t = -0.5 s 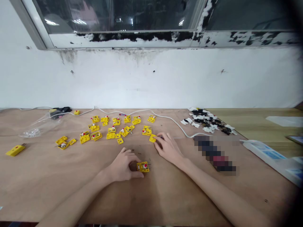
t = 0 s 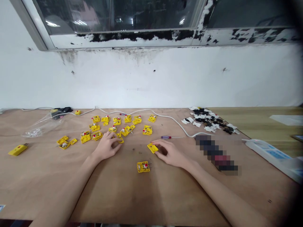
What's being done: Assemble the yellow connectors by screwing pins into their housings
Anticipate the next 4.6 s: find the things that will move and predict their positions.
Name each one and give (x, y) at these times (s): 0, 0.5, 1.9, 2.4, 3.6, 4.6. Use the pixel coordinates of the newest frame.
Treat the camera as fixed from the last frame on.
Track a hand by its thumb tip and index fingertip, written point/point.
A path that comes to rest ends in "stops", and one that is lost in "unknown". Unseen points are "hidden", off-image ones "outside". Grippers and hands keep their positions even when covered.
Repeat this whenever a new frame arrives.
yellow rectangular outer cover: (152, 148) (159, 144) (160, 142) stops
small yellow inner plate with hole: (121, 141) (121, 139) (145, 155) (158, 154) (146, 166) (146, 167)
left hand: (122, 144)/(122, 142) (121, 142)/(121, 143) (144, 156)/(144, 167) (142, 176)/(140, 163) (141, 177)/(141, 165) (144, 174)/(141, 167)
right hand: (156, 151)/(152, 145) (161, 147)/(157, 143) (149, 157)/(143, 150) (159, 150)/(154, 152) (150, 171)/(143, 164) (169, 135)/(166, 132)

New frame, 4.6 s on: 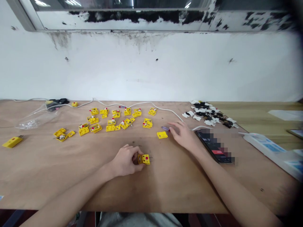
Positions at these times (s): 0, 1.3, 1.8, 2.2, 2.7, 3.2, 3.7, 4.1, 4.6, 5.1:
small yellow inner plate with hole: (146, 159) (146, 158) (158, 139) (156, 140) (154, 145) stops
small screwdriver with purple and red handle: (167, 129) (167, 129) (167, 129) (167, 129) (167, 129) (167, 129) (168, 129) (168, 130) (170, 125) (147, 135)
left hand: (144, 166)/(141, 159) (143, 167)/(142, 157) (142, 161)/(140, 151) (133, 143)/(134, 142) (129, 143)/(132, 141) (132, 142)/(134, 143) (137, 145)/(137, 146) (136, 150)/(137, 149) stops
right hand: (169, 128)/(166, 125) (149, 163)/(144, 155) (158, 142)/(156, 138) (156, 143)/(155, 137) (156, 148)/(152, 146) (153, 161)/(151, 162) (163, 136)/(159, 132) (164, 131)/(162, 130) (164, 127)/(163, 125) (149, 133)/(150, 130)

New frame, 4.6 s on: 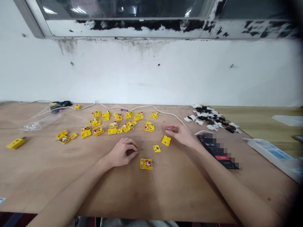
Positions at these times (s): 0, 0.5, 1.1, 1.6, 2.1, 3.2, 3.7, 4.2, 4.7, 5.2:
small screwdriver with purple and red handle: (172, 129) (150, 140) (147, 145) (141, 147) (142, 144) (142, 146) (155, 140) (168, 154) stops
left hand: (137, 153)/(138, 154) (138, 154)/(139, 155) (138, 158)/(140, 157) (137, 157)/(140, 157) (139, 156)/(141, 157) (136, 155)/(140, 159) (138, 155)/(141, 160) (141, 154)/(142, 153) (141, 160)/(145, 162) (143, 161)/(145, 163)
right hand: (166, 130)/(164, 128) (152, 137)/(152, 134) (149, 144)/(150, 140) (139, 148)/(140, 143) (141, 145)/(140, 141) (144, 146)/(138, 142) (156, 139)/(148, 136) (146, 171)/(144, 162) (143, 167)/(143, 158) (143, 166)/(143, 158)

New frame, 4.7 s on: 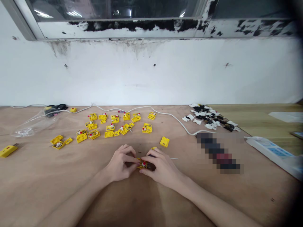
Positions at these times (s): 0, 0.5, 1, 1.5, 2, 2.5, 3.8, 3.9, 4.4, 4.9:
small screwdriver with purple and red handle: (166, 158) (166, 158) (166, 158) (162, 147) (149, 155) (144, 153) (146, 155) (147, 153) (148, 153) hidden
right hand: (141, 171)/(141, 162) (141, 170)/(141, 162) (141, 172)/(141, 162) (164, 146)/(163, 137) (151, 155)/(152, 149) (146, 155)/(140, 147) (148, 152)/(142, 157) (149, 151)/(143, 156) (150, 151)/(144, 157) (166, 137)/(162, 131)

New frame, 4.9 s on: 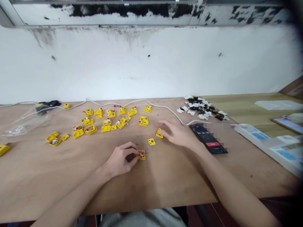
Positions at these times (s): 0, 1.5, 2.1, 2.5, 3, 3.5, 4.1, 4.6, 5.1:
yellow rectangular outer cover: (160, 133) (160, 133) (160, 133) (160, 133) (158, 134) (156, 135) (156, 137) (156, 140) (139, 153)
small yellow inner plate with hole: (151, 142) (141, 155) (141, 154) (142, 155) (141, 155) (139, 151) (139, 151) (140, 153) hidden
small screwdriver with purple and red handle: hidden (159, 148) (153, 151) (170, 129) hidden hidden hidden (169, 131) (169, 131)
left hand: (138, 157)/(141, 157) (140, 162)/(142, 154) (140, 160)/(143, 156) (139, 161)/(141, 153) (143, 161)/(144, 153) (140, 158)/(140, 147) (138, 159)/(137, 149) (139, 160)/(138, 151) (139, 162)/(139, 144)
right hand: (162, 129)/(157, 123) (142, 159)/(139, 155) (142, 160)/(141, 155) (166, 126)/(161, 124) (164, 137)/(155, 130) (154, 139)/(154, 136) (160, 134)/(152, 133) (157, 143)/(152, 139) (144, 156)/(138, 151)

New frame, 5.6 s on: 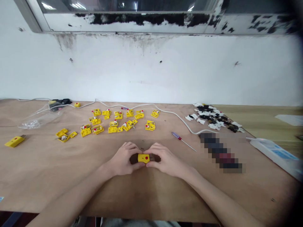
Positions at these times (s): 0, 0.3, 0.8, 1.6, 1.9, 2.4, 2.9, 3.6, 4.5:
yellow connector housing with red button: (143, 159) (137, 158) (140, 160) (140, 162) stops
yellow rectangular outer cover: (143, 158) (137, 156) (140, 158) (140, 161) stops
small screwdriver with purple and red handle: (180, 139) (175, 136) (174, 142) (161, 139) (161, 140) (160, 142) (154, 151) (153, 145) (151, 141)
left hand: (144, 166)/(145, 155) (136, 163)/(137, 156) (142, 167)/(142, 157) (140, 169)/(141, 159) (146, 164)/(146, 154) (147, 161)/(146, 162) (146, 159)/(144, 162) (144, 155)/(143, 157) (145, 155)/(144, 152)
right hand: (147, 164)/(143, 154) (167, 135)/(166, 131) (169, 140)/(165, 138) (163, 134)/(163, 129) (164, 135)/(165, 129) (163, 138)/(164, 132) (159, 150)/(158, 142) (158, 144)/(158, 135) (156, 140)/(157, 131)

